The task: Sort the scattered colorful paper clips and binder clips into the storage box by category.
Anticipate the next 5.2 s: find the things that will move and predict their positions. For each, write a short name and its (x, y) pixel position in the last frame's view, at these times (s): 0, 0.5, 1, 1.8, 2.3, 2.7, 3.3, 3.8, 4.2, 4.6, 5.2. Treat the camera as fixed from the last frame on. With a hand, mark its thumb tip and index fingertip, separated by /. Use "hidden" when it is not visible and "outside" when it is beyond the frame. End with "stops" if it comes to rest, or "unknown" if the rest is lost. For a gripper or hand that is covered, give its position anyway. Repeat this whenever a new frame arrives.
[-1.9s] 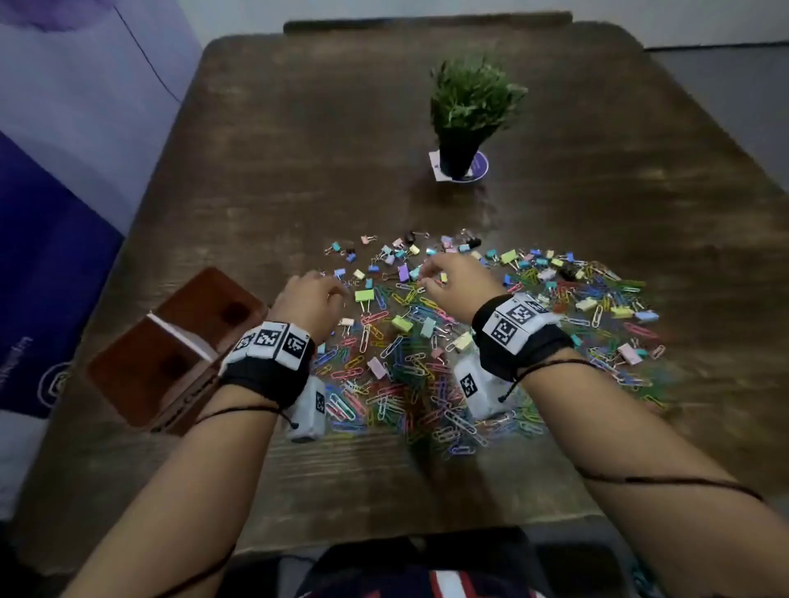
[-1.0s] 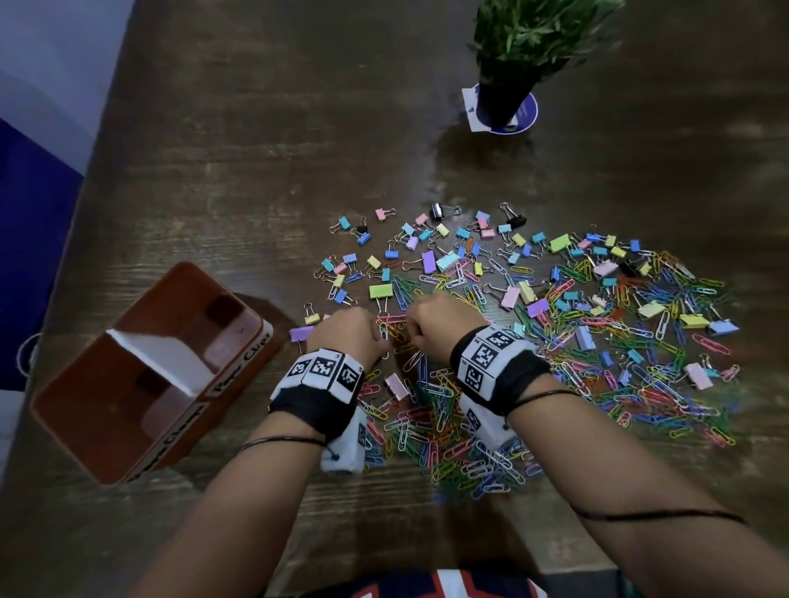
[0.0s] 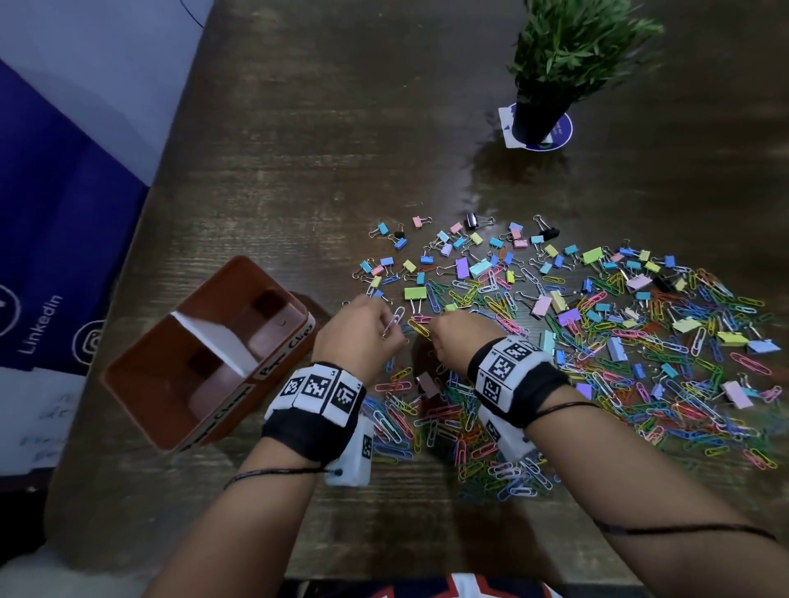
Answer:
white paper clip: (396, 318) (254, 301) hidden hidden (311, 293) stops
blue paper clip: hidden (322, 394) (322, 394) (322, 394) (322, 394) hidden hidden hidden (345, 378) hidden hidden
left hand: (394, 322)/(388, 329) (257, 301)/(248, 309) (296, 329)/(306, 311) (250, 295)/(226, 263) (259, 290)/(245, 264) (344, 352)/(341, 355) (321, 384)/(313, 386) (334, 373)/(325, 375) (344, 383)/(334, 384) (333, 321)/(338, 317) (265, 310)/(234, 285)
right hand: (446, 342)/(439, 343) (433, 342)/(428, 339) (432, 310)/(427, 315) (294, 281)/(281, 268) (376, 298)/(364, 294) (375, 361)/(371, 352) (372, 362)/(373, 359) (389, 359)/(386, 363) (402, 360)/(395, 363) (408, 357)/(397, 356) (408, 355)/(395, 363)

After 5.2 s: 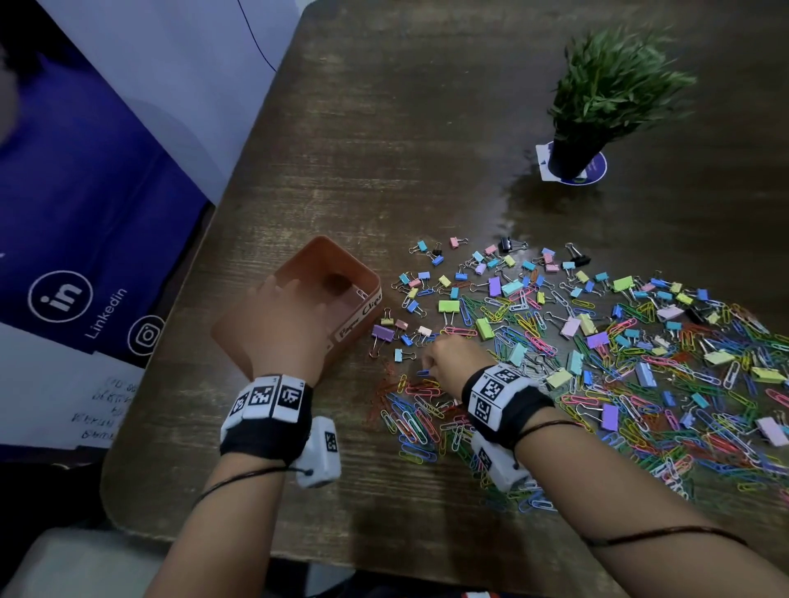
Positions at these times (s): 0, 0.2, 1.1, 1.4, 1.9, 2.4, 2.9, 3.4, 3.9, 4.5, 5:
red paper clip: hidden hidden hidden hidden hidden hidden (423, 385) (428, 383) (437, 353) (449, 333) hidden
left hand: (317, 306)/(292, 282) (314, 312)/(286, 285) (346, 316)/(319, 276) (381, 342)/(374, 341) (373, 353)/(360, 348) (372, 357)/(363, 358) (399, 384)/(402, 376) (411, 388)/(410, 384) (408, 345)/(405, 344) (360, 278)/(353, 270) (329, 299)/(277, 270)
right hand: (439, 362)/(427, 369) (411, 329)/(407, 331) (401, 317)/(393, 315) (403, 364)/(396, 350) (400, 366)/(398, 355) (421, 368)/(418, 372) (437, 374)/(431, 376) (439, 383)/(435, 380) (449, 348)/(450, 346) (452, 339)/(454, 335) (414, 296)/(415, 293)

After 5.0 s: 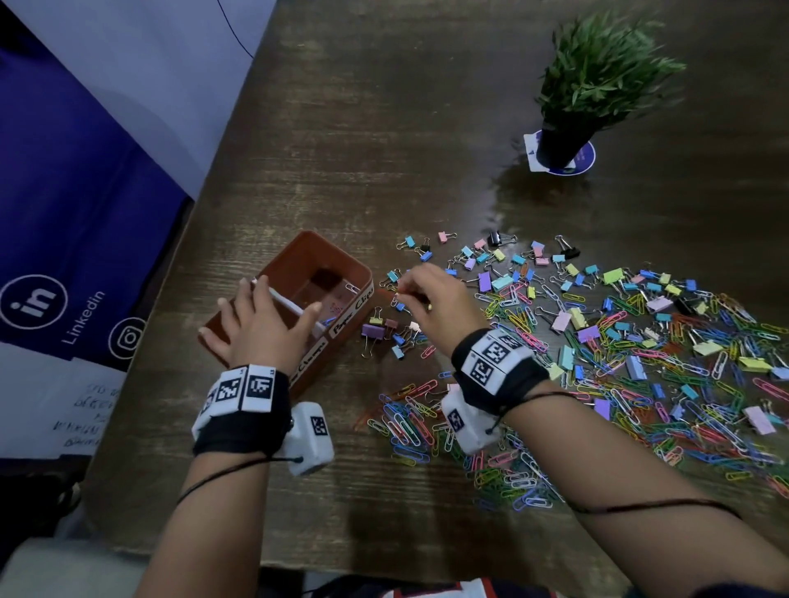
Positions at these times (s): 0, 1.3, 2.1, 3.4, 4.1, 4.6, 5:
pink paper clip: hidden hidden (429, 384) (401, 385) (412, 383) (420, 382) (346, 282)
left hand: (314, 302)/(258, 273) (369, 311)/(366, 307) (367, 406)/(364, 404) (372, 381)/(372, 384) (334, 259)/(331, 264) (294, 310)/(278, 279) (303, 317)/(285, 285)
right hand: (402, 296)/(403, 293) (422, 354)/(418, 355) (436, 376)/(436, 382) (403, 387)/(402, 381) (425, 381)/(421, 374) (426, 378)/(419, 381) (357, 290)/(352, 287)

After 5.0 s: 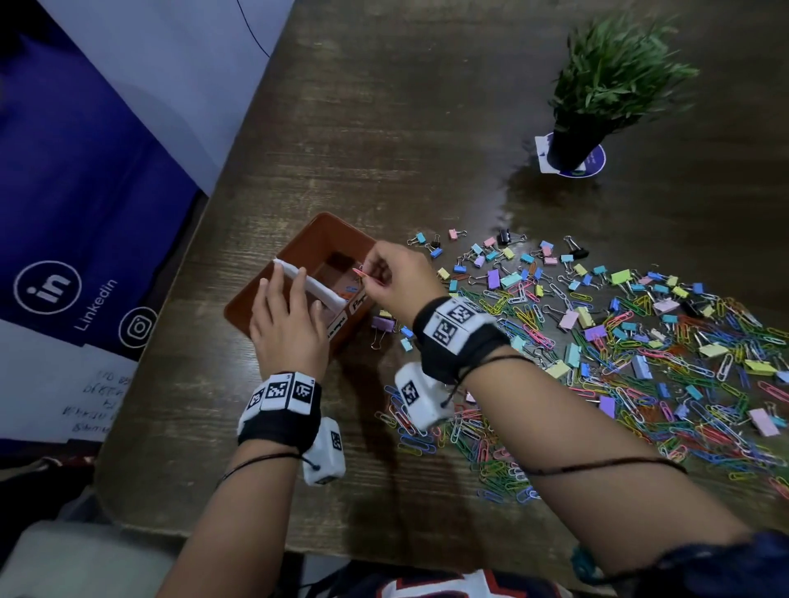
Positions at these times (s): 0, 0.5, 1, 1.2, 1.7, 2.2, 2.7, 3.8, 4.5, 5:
white paper clip: hidden hidden hidden hidden (427, 386) (436, 363) (431, 346) hidden hidden hidden
left hand: (316, 306)/(299, 274) (317, 304)/(299, 273) (381, 313)/(374, 296) (390, 348)/(380, 352) (386, 404)/(373, 403) (387, 390)/(386, 389) (392, 393)/(389, 388) (339, 258)/(320, 245) (289, 302)/(255, 286) (320, 298)/(290, 267)
right hand: (370, 280)/(365, 277) (371, 263)/(362, 251) (428, 361)/(425, 361) (432, 387)/(434, 388) (440, 386)/(440, 392) (450, 368)/(444, 367) (445, 341)/(431, 340) (457, 305)/(469, 299) (365, 264)/(348, 254) (435, 286)/(423, 287)

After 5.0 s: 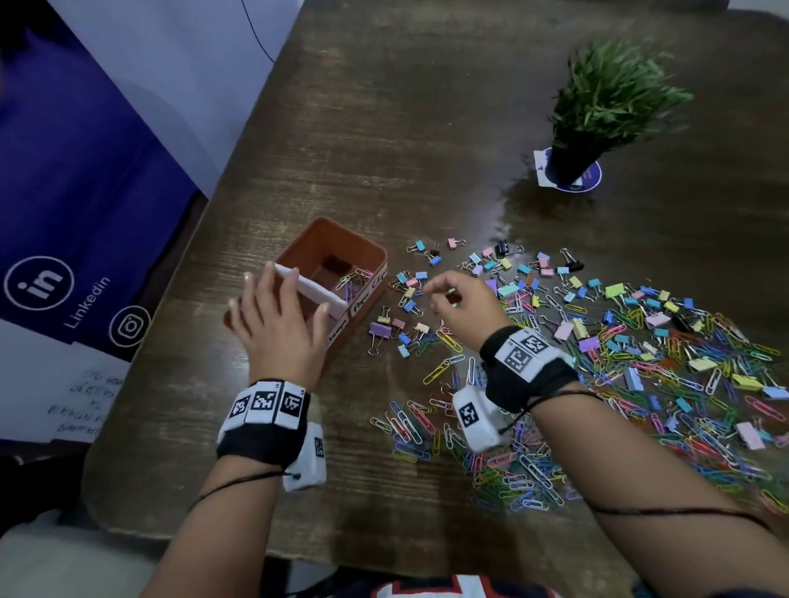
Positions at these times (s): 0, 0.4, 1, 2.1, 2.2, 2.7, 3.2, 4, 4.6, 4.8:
yellow paper clip: (435, 372) (435, 372) (437, 372) (426, 358) (424, 361) (406, 328) hidden hidden hidden hidden
yellow paper clip: (449, 340) (449, 340) (449, 340) (454, 356) (454, 355) (455, 353) (452, 353) (382, 275) hidden hidden
left hand: (321, 303)/(292, 271) (421, 350)/(416, 340) (439, 371)/(430, 364) (423, 360)/(416, 354) (421, 364)/(414, 356) (412, 326)/(406, 329) (364, 259)/(340, 246) (319, 294)/(277, 267) (316, 295)/(277, 269) (317, 295)/(284, 264)
right hand: (435, 294)/(423, 295) (464, 352)/(457, 351) (472, 371)/(471, 370) (472, 354)/(469, 351) (473, 354)/(468, 352) (477, 355)/(467, 348) (474, 356)/(465, 352) (395, 279)/(389, 277) (411, 292)/(401, 287) (434, 335)/(425, 335)

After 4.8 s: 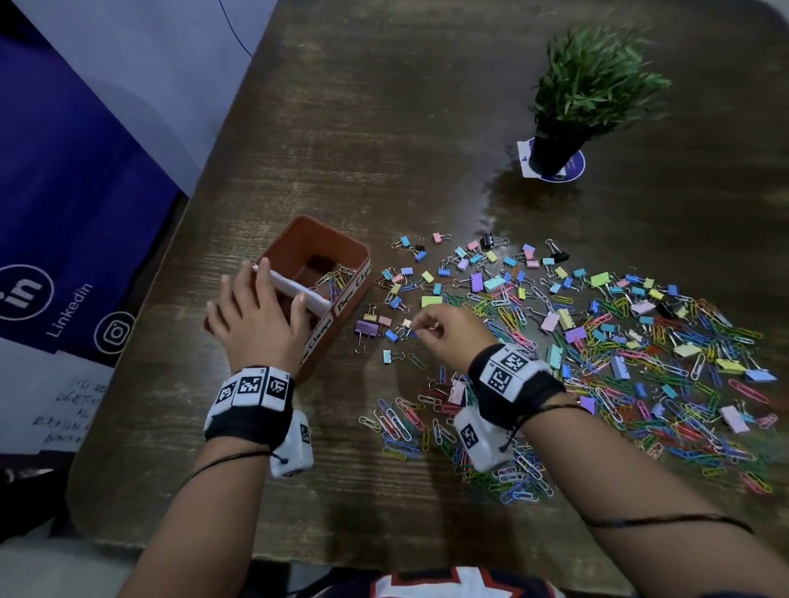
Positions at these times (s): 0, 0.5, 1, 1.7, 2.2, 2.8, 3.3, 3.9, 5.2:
green paper clip: (417, 361) (417, 361) (417, 361) (399, 379) (397, 332) hidden hidden hidden hidden
white paper clip: hidden hidden hidden hidden hidden (423, 393) (413, 327) hidden hidden
left hand: (299, 295)/(264, 265) (397, 352)/(392, 349) (397, 412)/(393, 400) (388, 386)/(381, 385) (386, 336)/(378, 339) (332, 262)/(318, 258) (283, 297)/(249, 275) (284, 298)/(246, 277) (397, 407)/(395, 388)
right hand: (419, 331)/(411, 331) (420, 367)/(423, 358) (435, 372)/(429, 367) (434, 382)/(424, 378) (436, 387)/(436, 389) (435, 391)/(433, 391) (420, 336)/(420, 331) (334, 256)/(339, 248) (415, 413)/(423, 400)

